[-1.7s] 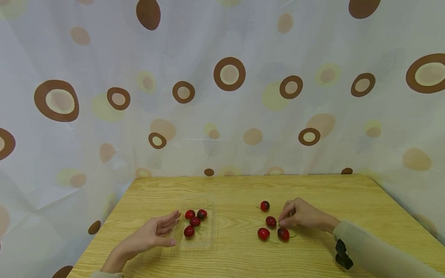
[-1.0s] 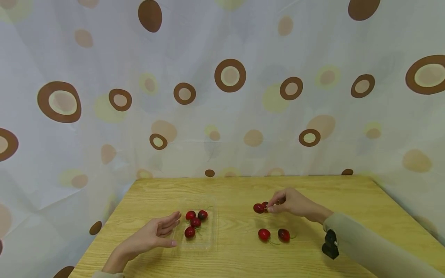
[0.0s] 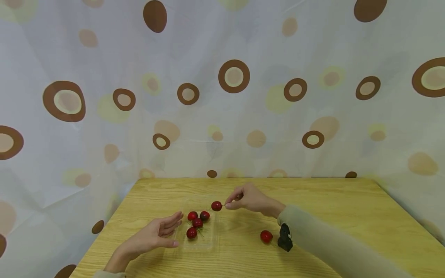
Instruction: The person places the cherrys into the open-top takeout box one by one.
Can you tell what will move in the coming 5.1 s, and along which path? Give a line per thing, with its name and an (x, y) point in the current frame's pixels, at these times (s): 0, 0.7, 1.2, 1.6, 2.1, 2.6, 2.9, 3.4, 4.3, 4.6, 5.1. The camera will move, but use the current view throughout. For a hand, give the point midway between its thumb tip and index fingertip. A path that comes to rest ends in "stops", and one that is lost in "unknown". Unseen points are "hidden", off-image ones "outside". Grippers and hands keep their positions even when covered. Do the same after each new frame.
red cherry: (216, 206) (193, 214) (188, 218) (189, 225) stops
right hand: (231, 203) (208, 210) (203, 213) (206, 208) (235, 200) (276, 203) (290, 212) (297, 226) (301, 232) stops

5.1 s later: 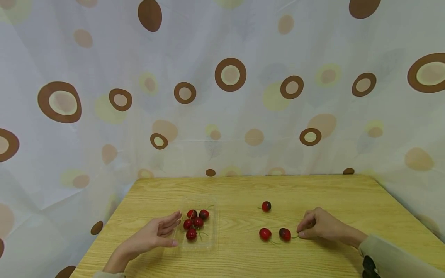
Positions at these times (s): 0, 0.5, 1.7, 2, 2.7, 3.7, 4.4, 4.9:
red cherry: (285, 234) (283, 232) (256, 209) (241, 206) (205, 210) (197, 230) stops
right hand: (299, 229) (299, 228) (275, 207) (261, 204) (226, 205) (213, 212) (246, 203) (273, 215)

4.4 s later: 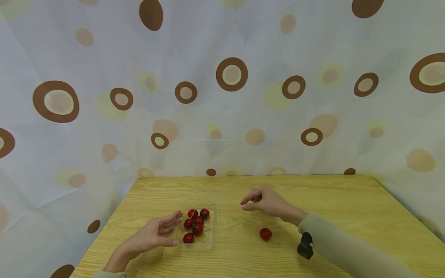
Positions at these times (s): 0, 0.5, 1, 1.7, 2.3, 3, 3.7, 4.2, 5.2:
red cherry: (266, 234) (266, 234) (266, 234) (266, 234) (265, 234) (266, 234) (263, 227) (248, 213) (199, 206)
right hand: (246, 204) (273, 215) (279, 233) (280, 237) (280, 234) (279, 232) (278, 224) (263, 211) (216, 204)

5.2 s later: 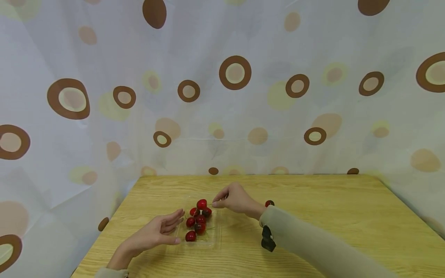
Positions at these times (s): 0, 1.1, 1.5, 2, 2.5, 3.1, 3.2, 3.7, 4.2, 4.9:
right hand: (218, 202) (219, 197) (241, 193) (265, 192) (271, 199) (273, 199) (273, 199) (268, 196) (269, 203) (276, 200)

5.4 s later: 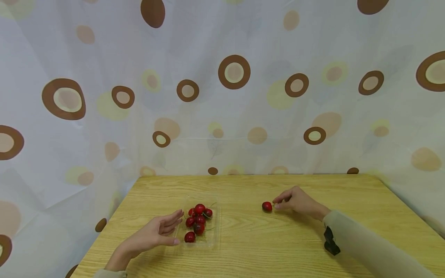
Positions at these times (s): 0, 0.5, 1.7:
red cherry: (267, 207) (267, 207) (211, 209)
right hand: (276, 201) (275, 202) (223, 205)

